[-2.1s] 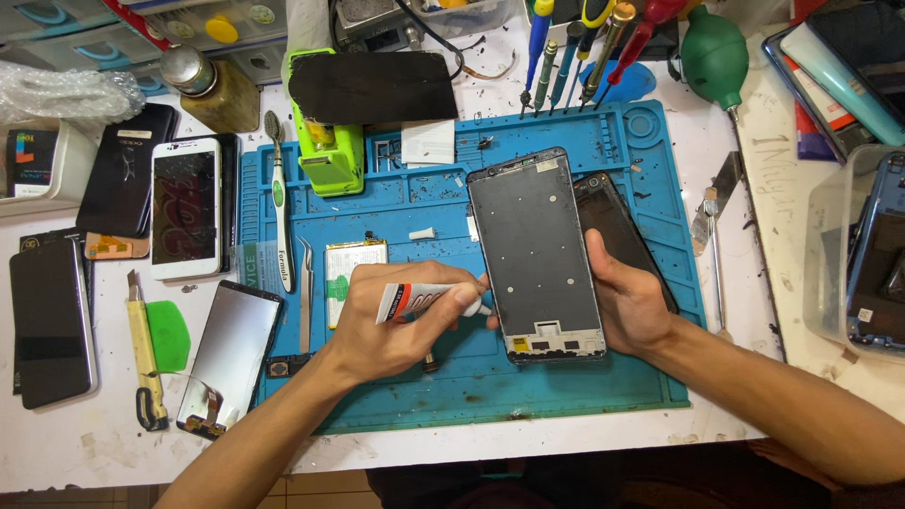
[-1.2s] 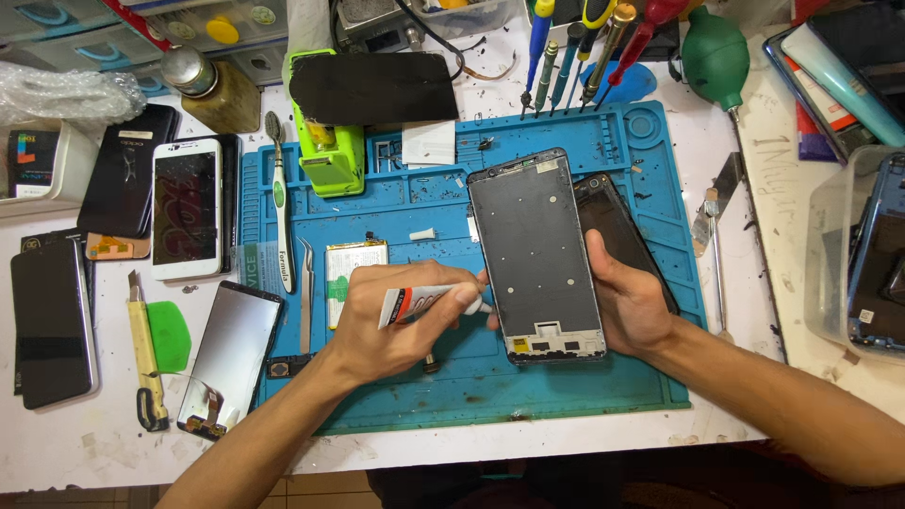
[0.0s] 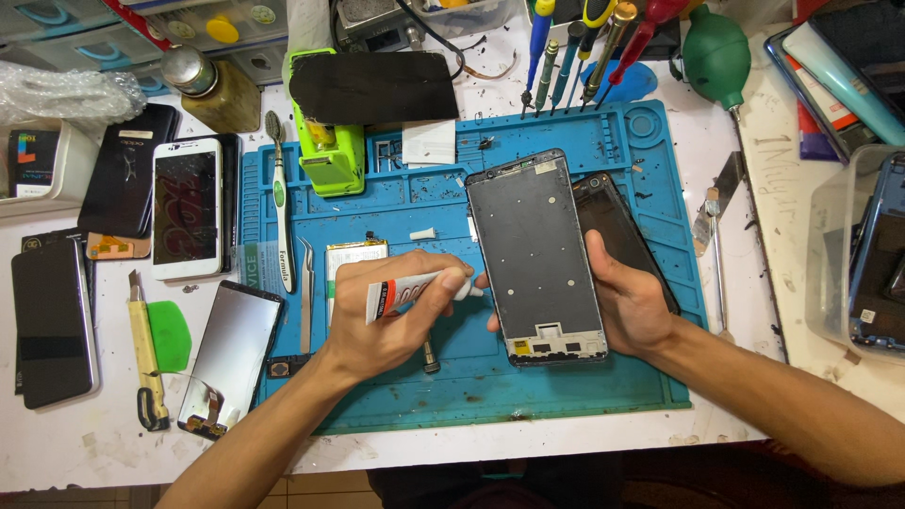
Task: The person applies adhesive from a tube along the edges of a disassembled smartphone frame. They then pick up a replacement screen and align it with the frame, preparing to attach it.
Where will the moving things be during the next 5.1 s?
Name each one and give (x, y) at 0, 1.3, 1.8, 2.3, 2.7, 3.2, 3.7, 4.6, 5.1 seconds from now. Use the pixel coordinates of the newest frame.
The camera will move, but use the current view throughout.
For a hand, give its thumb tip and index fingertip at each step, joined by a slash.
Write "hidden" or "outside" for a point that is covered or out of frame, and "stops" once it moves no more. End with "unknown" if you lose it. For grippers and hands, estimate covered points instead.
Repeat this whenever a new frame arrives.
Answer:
white adhesive tube: (416, 291) (417, 290) (416, 290) (412, 289) (410, 285) (426, 301) (434, 319) (443, 330) (446, 333)
left hand: (454, 269)/(470, 278) (455, 265)/(471, 271) (455, 266)/(474, 271) (451, 264)/(467, 269) (446, 259)/(466, 259) (469, 280)/(482, 293) (482, 302)/(492, 318) (495, 319)/(505, 329) (496, 320)/(509, 331)
right hand: (589, 234)/(496, 242) (588, 237)/(496, 245) (586, 239)/(498, 245) (588, 242)/(498, 244) (588, 232)/(493, 251) (589, 228)/(494, 242) (593, 219)/(500, 237) stops

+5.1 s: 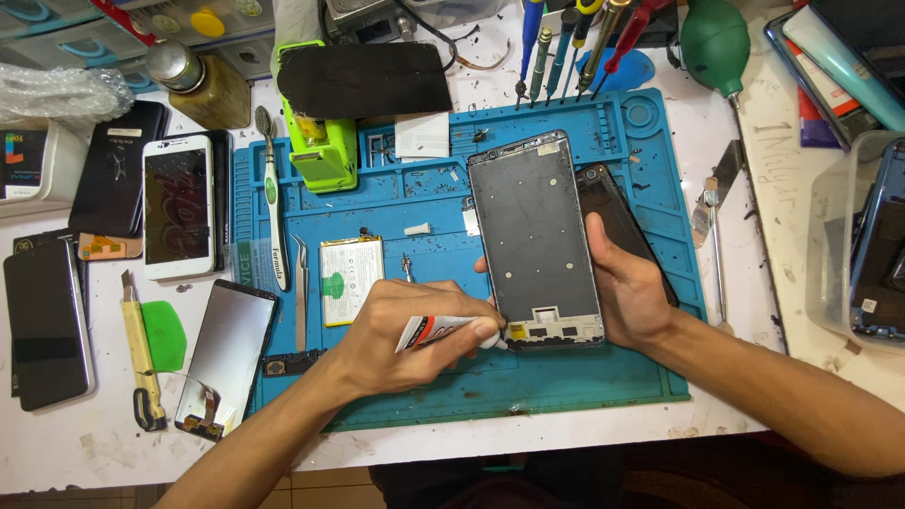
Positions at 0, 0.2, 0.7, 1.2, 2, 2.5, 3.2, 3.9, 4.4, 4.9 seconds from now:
white adhesive tube: (440, 329) (437, 328) (436, 324) (435, 325) (432, 319) (431, 317) (429, 313) stops
left hand: (490, 316)/(504, 327) (491, 314)/(504, 322) (487, 311)/(500, 319) (485, 311)/(499, 322) (480, 303)/(493, 316) (478, 301)/(491, 314) (476, 297)/(486, 313) (478, 295)/(485, 311) (475, 293)/(486, 306) (472, 287)/(484, 301)

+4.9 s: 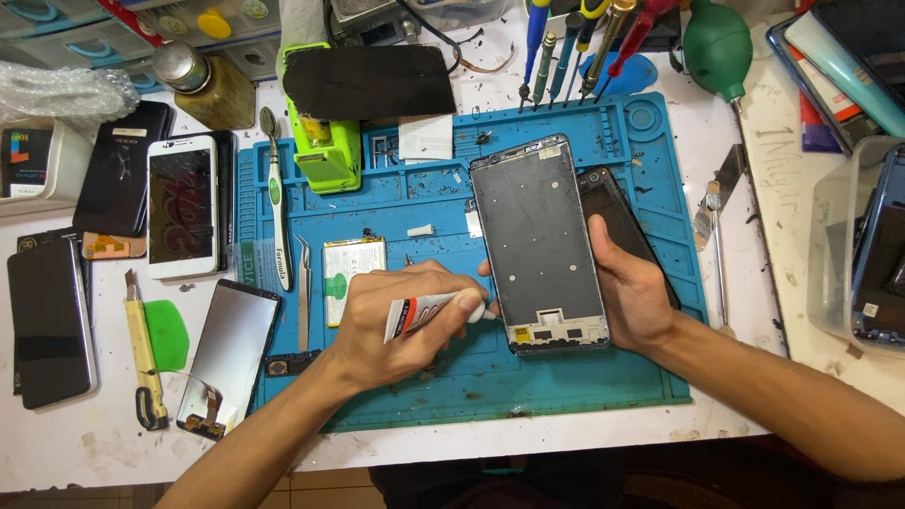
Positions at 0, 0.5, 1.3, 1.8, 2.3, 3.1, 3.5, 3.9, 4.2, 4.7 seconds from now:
white adhesive tube: (428, 310) (425, 309) (424, 309) (423, 307) (418, 299) (423, 304) (419, 297) (399, 277) (408, 285) (451, 310)
dark gray smartphone frame: (540, 245) (539, 245) (538, 246) (539, 245) (538, 246) (538, 247) (538, 247) (545, 219) (558, 190) (566, 187)
left hand: (474, 289)/(486, 303) (471, 285)/(485, 299) (471, 286)/(484, 300) (470, 285)/(484, 296) (464, 277)/(478, 285) (469, 282)/(482, 293) (460, 271)/(475, 281) (433, 259)/(452, 258) (457, 276)/(472, 261) (495, 308)/(506, 285)
right hand: (592, 213)/(497, 231) (590, 214)/(497, 233) (588, 217)/(496, 231) (586, 213)/(492, 231) (593, 212)/(496, 232) (588, 214)/(494, 232) (589, 213)/(496, 231) (600, 198)/(513, 190) (607, 188)/(532, 161) (600, 217)/(545, 161)

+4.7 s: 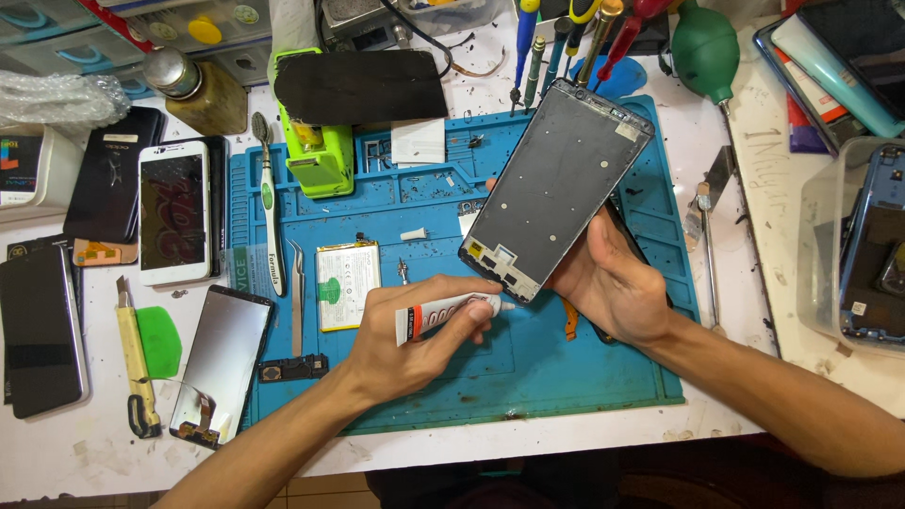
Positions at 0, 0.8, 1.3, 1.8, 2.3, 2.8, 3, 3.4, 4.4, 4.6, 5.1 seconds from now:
white adhesive tube: (443, 314) (444, 319) (444, 317) (445, 318) (438, 314) (436, 310) (433, 306) (428, 299) (410, 277) (405, 273) (399, 270)
left hand: (487, 312)/(498, 289) (489, 315)/(498, 289) (487, 313)/(495, 287) (485, 305)/(503, 293) (480, 308)/(489, 285) (478, 304)/(486, 281) (474, 299)/(483, 276) (468, 290)/(474, 272) (439, 259)/(458, 249) (433, 253)/(455, 245) (429, 250)/(449, 241)
right hand: (589, 221)/(535, 165) (588, 225)/(528, 173) (584, 226)/(528, 173) (586, 224)/(537, 183) (586, 226)/(527, 174) (586, 223)/(529, 171) (589, 224)/(531, 172) (591, 222)/(535, 169) (608, 209)/(556, 167) stops

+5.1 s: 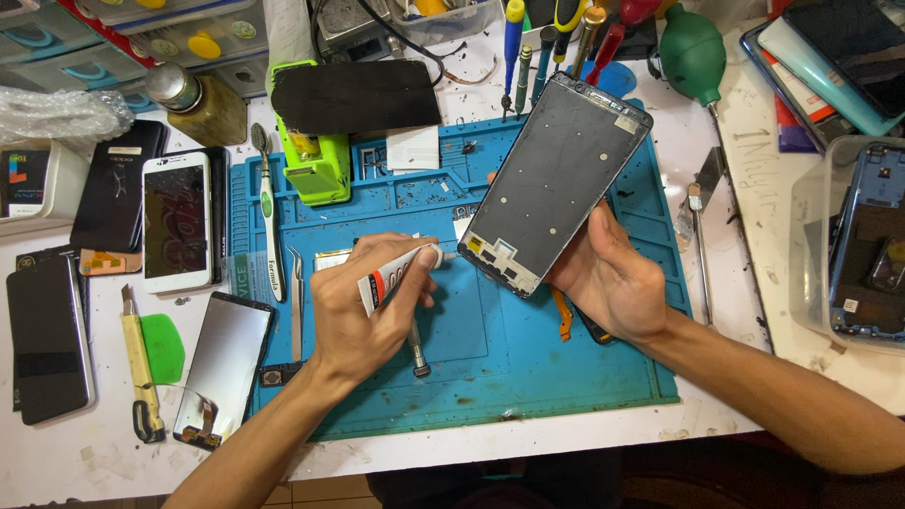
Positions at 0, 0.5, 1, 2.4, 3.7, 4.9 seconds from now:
white adhesive tube: (394, 274) (413, 289) (427, 301) (391, 269) (341, 220) (442, 325)
dark gray smartphone frame: (556, 185) (550, 190) (546, 193) (554, 179) (503, 182) (522, 226)
left hand: (423, 254)/(442, 245) (441, 270)/(461, 260) (465, 291)/(470, 275) (423, 247)/(441, 240) (365, 208)/(386, 207) (488, 321)/(495, 300)
right hand: (602, 216)/(551, 172) (593, 213)/(539, 171) (579, 225)/(530, 175) (599, 206)/(549, 169) (645, 174)/(523, 181) (593, 196)/(498, 194)

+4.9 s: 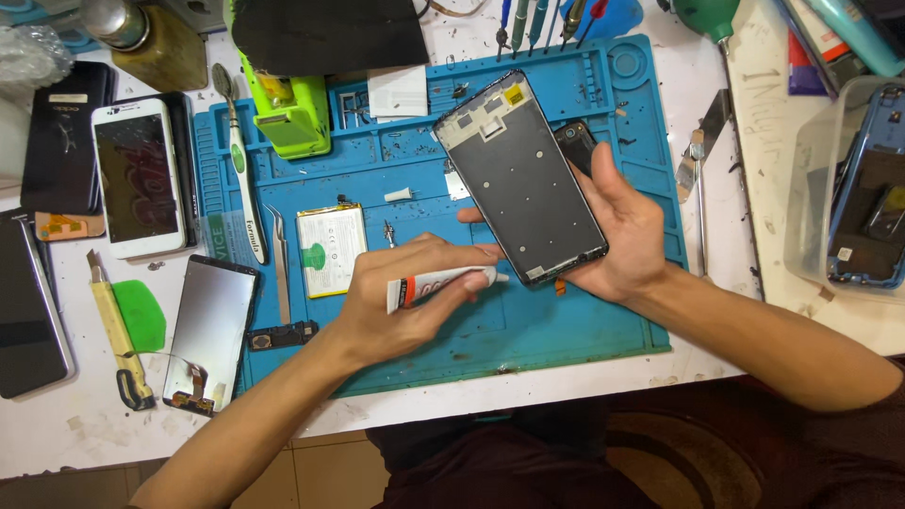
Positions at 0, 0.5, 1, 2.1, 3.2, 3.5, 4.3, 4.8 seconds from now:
white adhesive tube: (437, 286) (461, 308) (469, 316) (497, 330) (492, 326) (489, 326) (494, 327) (497, 329)
dark gray smartphone frame: (520, 178) (517, 178) (513, 184) (492, 209) (498, 200) (501, 194) (488, 212) (489, 214)
left hand: (485, 281)/(493, 259) (504, 299)/(509, 278) (509, 296)/(517, 281) (530, 307)/(543, 287) (513, 300)/(530, 280) (515, 297)/(528, 276) (515, 299)/(532, 281) (522, 302)/(537, 287)
right hand: (601, 144)/(494, 142) (603, 149)/(495, 146) (599, 159)/(494, 146) (590, 186)/(494, 178) (600, 173)/(487, 166) (603, 170)/(492, 162) (583, 182)/(477, 180) (581, 185)/(480, 181)

